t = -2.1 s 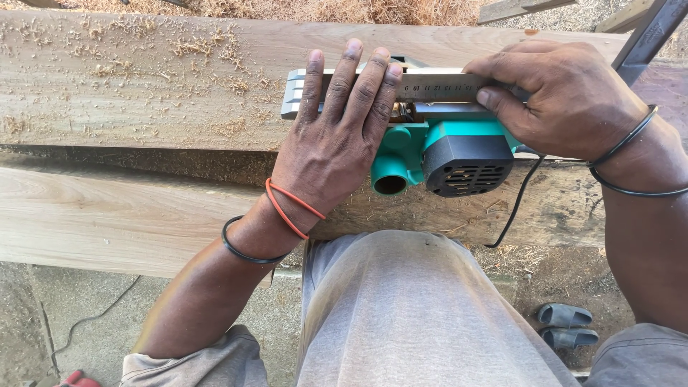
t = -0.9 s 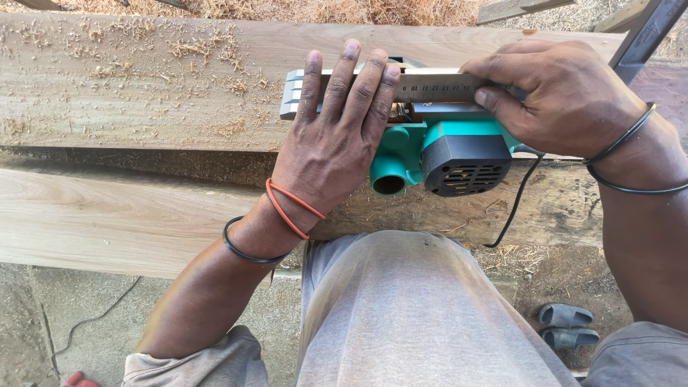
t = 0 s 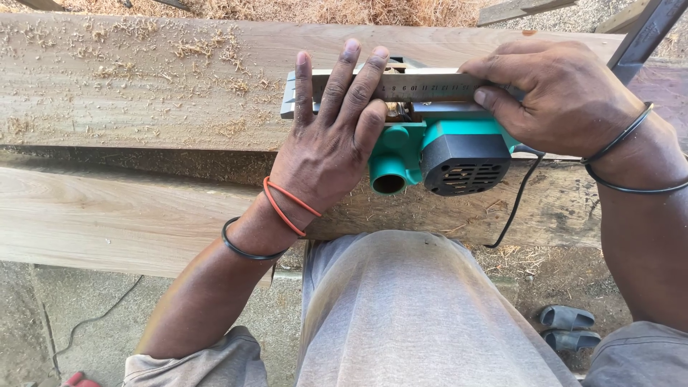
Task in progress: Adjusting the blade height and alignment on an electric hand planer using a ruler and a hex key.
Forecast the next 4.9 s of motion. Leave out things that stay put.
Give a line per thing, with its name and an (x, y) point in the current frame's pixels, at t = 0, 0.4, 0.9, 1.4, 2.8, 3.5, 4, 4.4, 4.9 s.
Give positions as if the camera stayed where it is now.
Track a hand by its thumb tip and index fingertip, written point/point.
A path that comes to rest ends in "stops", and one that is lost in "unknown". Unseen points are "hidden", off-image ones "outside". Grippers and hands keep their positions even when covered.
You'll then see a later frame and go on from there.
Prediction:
steel ruler: (412, 87) (411, 87) (409, 86) (409, 86) (410, 86) (414, 55) stops
left hand: (373, 120)/(373, 108) (367, 122)/(377, 110) (371, 124)/(373, 110) (370, 122)/(370, 112) (370, 122)/(366, 124) stops
right hand: (477, 100)/(466, 72) (478, 98)/(465, 72) (478, 98)/(465, 71) (477, 97)/(464, 70) (479, 95)/(466, 69) (470, 63)/(461, 39) stops

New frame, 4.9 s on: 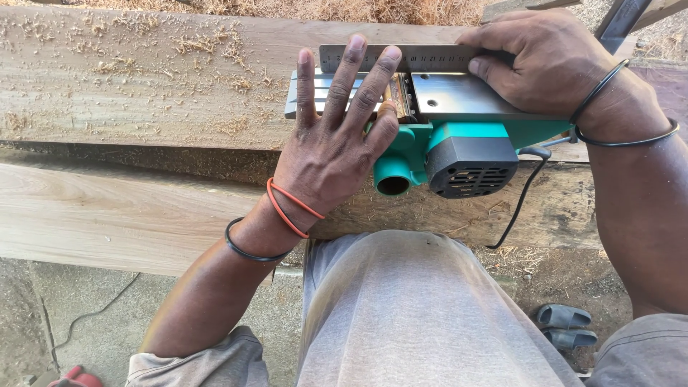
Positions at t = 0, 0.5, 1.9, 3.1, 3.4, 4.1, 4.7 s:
steel ruler: (415, 59) (415, 58) (415, 58) (414, 75) (413, 76) stops
right hand: (473, 68)/(465, 39) (472, 68)/(468, 43) (473, 68)/(469, 43) (487, 88)/(477, 57) stops

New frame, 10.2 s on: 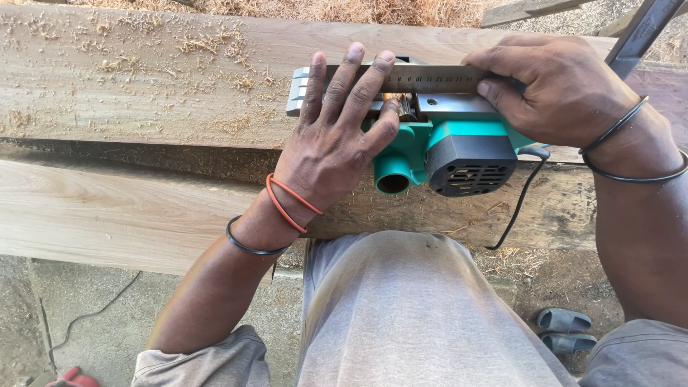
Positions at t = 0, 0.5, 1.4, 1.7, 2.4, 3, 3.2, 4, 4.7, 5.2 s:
right hand: (482, 89)/(470, 61) (483, 88)/(469, 61) (486, 90)/(473, 62) (486, 89)/(473, 63) (490, 95)/(478, 68) stops

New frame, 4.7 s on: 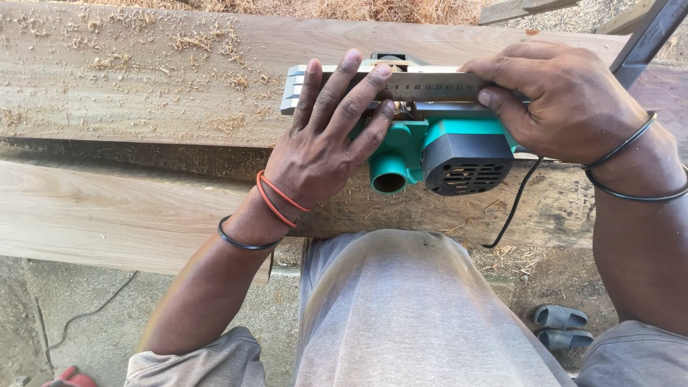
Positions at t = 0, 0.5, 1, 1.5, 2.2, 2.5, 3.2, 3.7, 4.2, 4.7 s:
steel ruler: (414, 87) (413, 88) (415, 87) (415, 88) (414, 89) (415, 88) (414, 54) stops
right hand: (484, 99)/(469, 70) (486, 98)/(469, 72) (488, 98)/(467, 73) (486, 98)/(469, 70) (486, 99)/(468, 71) (488, 101)/(472, 73) (471, 63)/(470, 43) stops

